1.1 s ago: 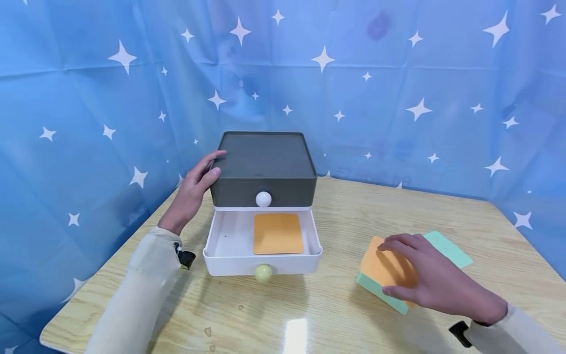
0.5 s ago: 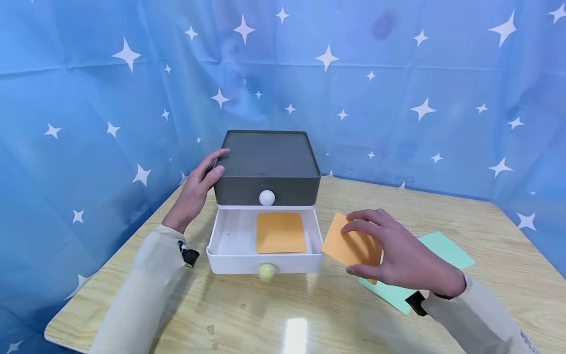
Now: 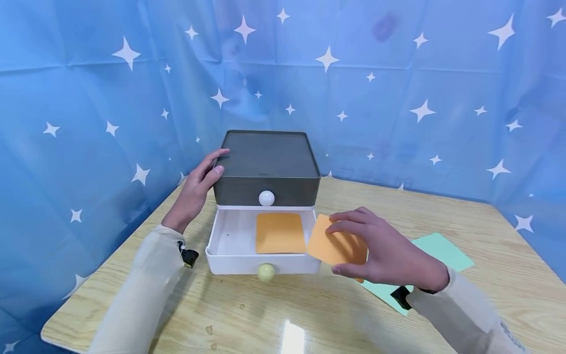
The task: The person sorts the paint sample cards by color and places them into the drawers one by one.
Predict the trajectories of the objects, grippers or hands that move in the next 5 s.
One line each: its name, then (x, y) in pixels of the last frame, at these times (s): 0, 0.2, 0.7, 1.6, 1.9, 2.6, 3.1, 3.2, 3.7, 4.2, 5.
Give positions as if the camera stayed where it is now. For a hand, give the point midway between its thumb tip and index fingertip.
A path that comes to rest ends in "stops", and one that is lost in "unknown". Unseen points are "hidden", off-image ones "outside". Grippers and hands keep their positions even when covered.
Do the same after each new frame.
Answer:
orange paint sample card: (337, 246) (324, 244) (290, 243) (285, 235) (285, 234) (285, 228) stops
white drawer with green knob: (264, 247) (264, 247) (264, 247) (264, 247) (264, 247) (265, 247) (265, 247) (265, 247) (266, 242) (266, 237) (266, 229)
right hand: (337, 253) (324, 253) (292, 252) (286, 242) (284, 246) (277, 284) (274, 276) (274, 276) (274, 267) (274, 258) (271, 247)

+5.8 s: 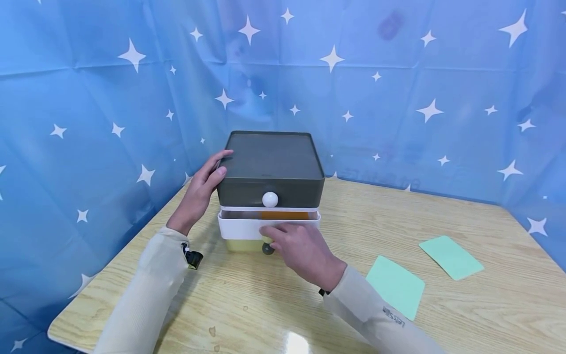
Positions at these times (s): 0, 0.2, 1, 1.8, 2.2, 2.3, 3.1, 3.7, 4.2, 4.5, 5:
olive drawer with dark knob: (268, 246) (268, 246) (268, 246) (268, 246) (268, 242) (268, 242) (268, 250) (268, 257) (269, 260) stops
right hand: (273, 241) (273, 238) (274, 231) (277, 246) (277, 250) (277, 250) (283, 265) (283, 275) (285, 283) (284, 286) (279, 284)

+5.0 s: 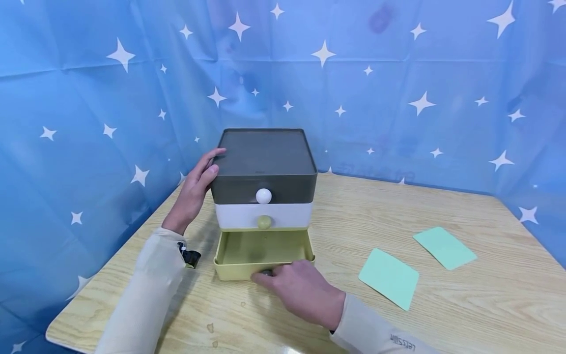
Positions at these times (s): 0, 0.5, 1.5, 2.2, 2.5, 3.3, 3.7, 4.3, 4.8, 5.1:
mint green paint sample card: (389, 278) (389, 278) (387, 278) (382, 275) (371, 272) (333, 261) (303, 262) (277, 257) (282, 237) (282, 237)
right hand: (275, 280) (324, 287) (394, 285) (392, 284) (381, 283) (346, 273) (318, 276) (293, 267) (295, 255) (314, 242)

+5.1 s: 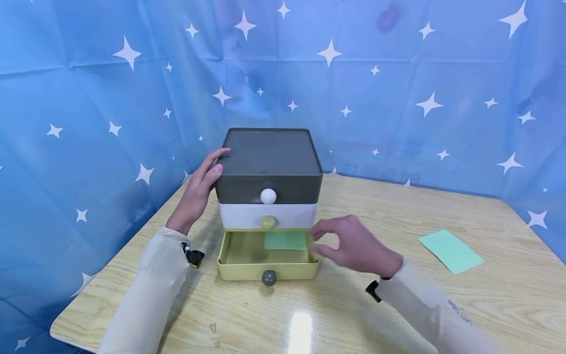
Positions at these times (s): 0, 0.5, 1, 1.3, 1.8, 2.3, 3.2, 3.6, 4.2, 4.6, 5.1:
mint green paint sample card: (451, 251) (451, 251) (446, 250) (442, 252) (436, 252) (407, 240) (352, 245) (323, 254) (300, 253) (291, 250) (290, 242)
right hand: (318, 244) (393, 232) (444, 242) (444, 248) (437, 249) (410, 241) (354, 252) (328, 261) (307, 262) (296, 259) (296, 250)

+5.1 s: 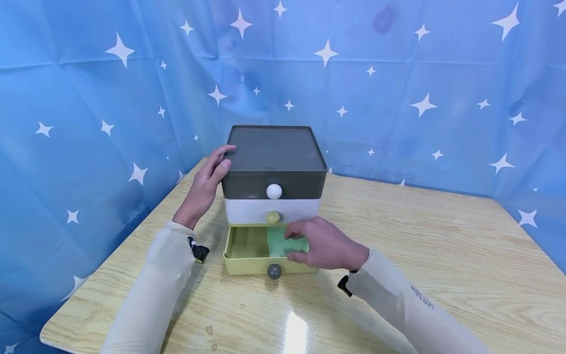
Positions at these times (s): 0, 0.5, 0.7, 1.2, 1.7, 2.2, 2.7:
olive drawer with dark knob: (272, 252) (272, 252) (272, 252) (273, 252) (272, 239) (272, 234) (272, 234)
right hand: (294, 250) (288, 259) (280, 270) (293, 276) (286, 250) (283, 241) (282, 241)

